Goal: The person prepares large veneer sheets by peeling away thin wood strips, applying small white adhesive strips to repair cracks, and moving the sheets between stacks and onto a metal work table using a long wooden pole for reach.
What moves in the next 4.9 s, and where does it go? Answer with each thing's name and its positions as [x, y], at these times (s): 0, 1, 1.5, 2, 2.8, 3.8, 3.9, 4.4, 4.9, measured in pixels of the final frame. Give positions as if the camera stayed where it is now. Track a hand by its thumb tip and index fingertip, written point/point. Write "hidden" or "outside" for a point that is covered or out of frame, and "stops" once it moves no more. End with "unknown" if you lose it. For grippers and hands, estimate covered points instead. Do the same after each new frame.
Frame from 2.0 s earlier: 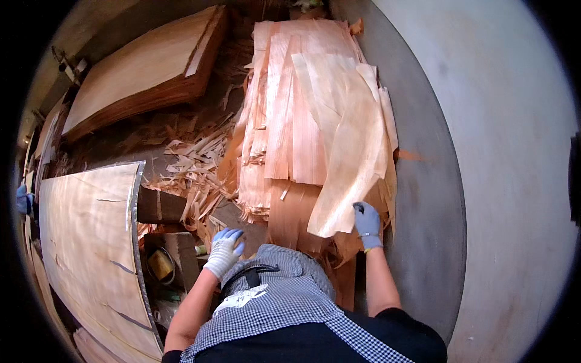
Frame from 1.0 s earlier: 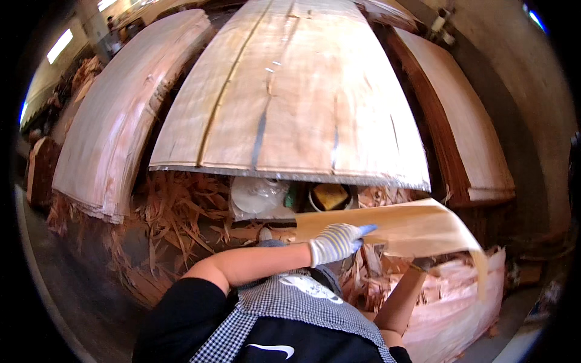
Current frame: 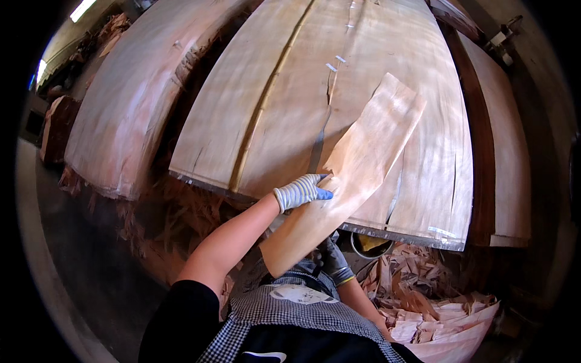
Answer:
thin pale veneer strip: [354, 172] [315, 138] [309, 135] [318, 127] [309, 122] [317, 120] [317, 122] [324, 129] [321, 150]
black utility knife: hidden [343, 192] [339, 179] [325, 177] [332, 95] [339, 91] [340, 99] [329, 194] [336, 218]
left hand: [334, 196]/[332, 182] [300, 141]/[295, 134] [307, 165]/[316, 148] [318, 165]/[330, 156] [333, 88]/[342, 80] [335, 99]/[341, 74] [333, 100]/[343, 76] [330, 145]/[345, 132] [331, 144]/[339, 134]
right hand: [324, 238]/[316, 241] [329, 191]/[334, 196] [331, 183]/[338, 185] [319, 179]/[319, 186] [330, 100]/[334, 105] [339, 98]/[345, 100] [341, 107]/[346, 109] [326, 206]/[331, 204] [325, 219]/[339, 220]

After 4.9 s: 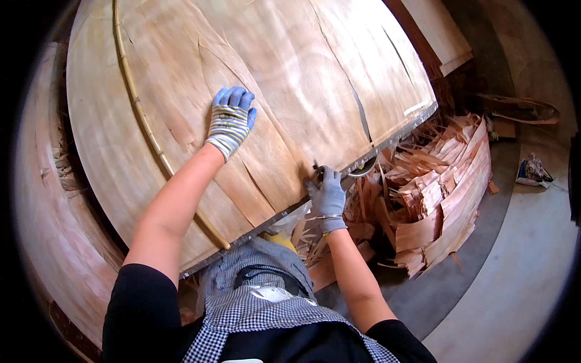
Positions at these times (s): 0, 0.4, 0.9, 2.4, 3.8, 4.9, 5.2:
thin pale veneer strip: [250, 127] [213, 132] [115, 125] [359, 45] [349, 52] [339, 42] [339, 39]
black utility knife: [319, 172] [298, 160] hidden [381, 111] [365, 113] [361, 99] [360, 96]
left hand: [253, 111]/[253, 95] [254, 108]/[248, 98] [203, 98]/[181, 85] [318, 33]/[311, 21] [335, 90]/[334, 71] [328, 73]/[320, 46] [328, 75]/[318, 45]
right hand: [311, 183]/[323, 172] [279, 181]/[285, 168] unknown

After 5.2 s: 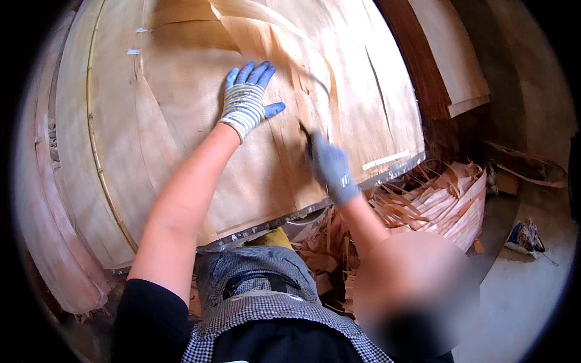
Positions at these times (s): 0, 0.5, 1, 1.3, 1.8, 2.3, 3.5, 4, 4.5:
thin pale veneer strip: [277, 64] [281, 66] [258, 52] [253, 33] outside outside stops
black utility knife: [307, 138] [314, 184] [292, 146] [283, 149] [273, 148] [298, 161] stops
white adhesive tape strip: hidden hidden hidden hidden hidden hidden [267, 330] [357, 239] [335, 263]
left hand: [278, 104]/[271, 67] [279, 105]/[276, 69] [279, 106]/[270, 68] [281, 49]/[261, 37] [267, 44]/[268, 35] [233, 275]/[231, 266] [210, 317]/[221, 310] [293, 293]/[307, 276] [338, 258]/[345, 244]
right hand: [307, 147]/[315, 142] [316, 199]/[322, 194] [295, 156]/[299, 154] [286, 153]/[291, 153] [287, 155]/[287, 150] [333, 159]/[334, 146] [321, 337]/[315, 330] [427, 235]/[430, 231] [349, 277]/[339, 271]

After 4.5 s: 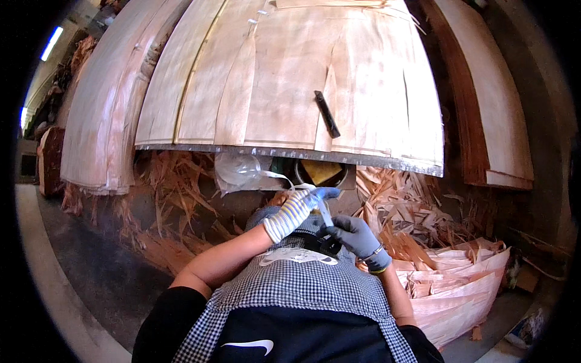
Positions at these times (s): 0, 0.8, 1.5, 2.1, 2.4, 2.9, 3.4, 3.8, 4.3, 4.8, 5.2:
white adhesive tape strip: [321, 207] [325, 197] [316, 161] [304, 116] [287, 94] [288, 87] [279, 104] [266, 114] [266, 142] [265, 132] [275, 131]
left hand: [326, 196]/[338, 195] [316, 191]/[319, 174] [334, 214]/[341, 188] [273, 116]/[272, 113] [247, 47]/[241, 38] [253, 50]/[252, 43] [238, 60]/[239, 55] [220, 148]/[213, 133] [259, 158]/[260, 142] [231, 103]/[227, 90] [262, 104]/[262, 93]
right hand: [328, 232]/[323, 225] [335, 175]/[339, 173] [396, 245]/[398, 244] [315, 81]/[311, 83] [273, 46]/[274, 50] [271, 51]/[283, 55] [266, 63]/[266, 67] [225, 138]/[232, 138] [267, 143]/[273, 140] [240, 93]/[243, 97] [275, 95]/[278, 96]

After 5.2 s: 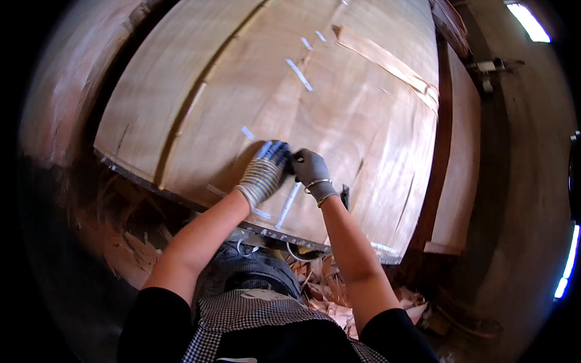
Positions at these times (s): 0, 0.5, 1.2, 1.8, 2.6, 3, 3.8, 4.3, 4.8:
black utility knife: [345, 197] [345, 197] [345, 197] [345, 197] [345, 197] [345, 197] [341, 200] [385, 267] [399, 284]
white adhesive tape strip: [289, 203] [357, 213] [374, 196] [331, 228] [406, 205] [399, 191] hidden hidden hidden
left hand: [284, 167]/[287, 152] [326, 171]/[329, 153] [357, 180]/[359, 170] [320, 240]/[324, 223] [339, 239]/[346, 223] [399, 197]/[401, 185] [273, 203]/[254, 185] [245, 187]/[219, 174] [349, 222]/[347, 204]
right hand: [299, 158]/[300, 157] [371, 181]/[369, 186] [380, 176]/[379, 176] [337, 229]/[342, 231] [406, 203]/[404, 202] [400, 194]/[401, 198] [338, 207]/[344, 201] [373, 268]/[376, 265] [389, 286]/[391, 284]

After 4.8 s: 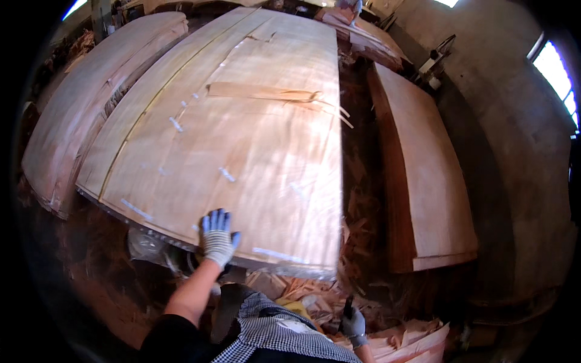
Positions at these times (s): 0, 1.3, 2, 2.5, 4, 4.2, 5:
black utility knife: [349, 309] hidden [398, 99] [371, 87] [352, 77] [357, 88] [335, 54]
large cracked veneer sheet: [241, 113] [241, 113] [241, 113] [243, 87] [275, 82] [282, 91] [295, 65]
left hand: [239, 234]/[229, 214] [332, 128]/[325, 126] [339, 112]/[329, 100] [326, 107]/[323, 104] [350, 134]/[342, 131] [361, 143]/[353, 141] [338, 78]/[330, 73]
right hand: [343, 315]/[348, 313] [426, 216]/[428, 213] [397, 108]/[396, 106] [369, 96]/[368, 96] [348, 83]/[347, 82] [355, 95]/[354, 95] [335, 58]/[329, 54]

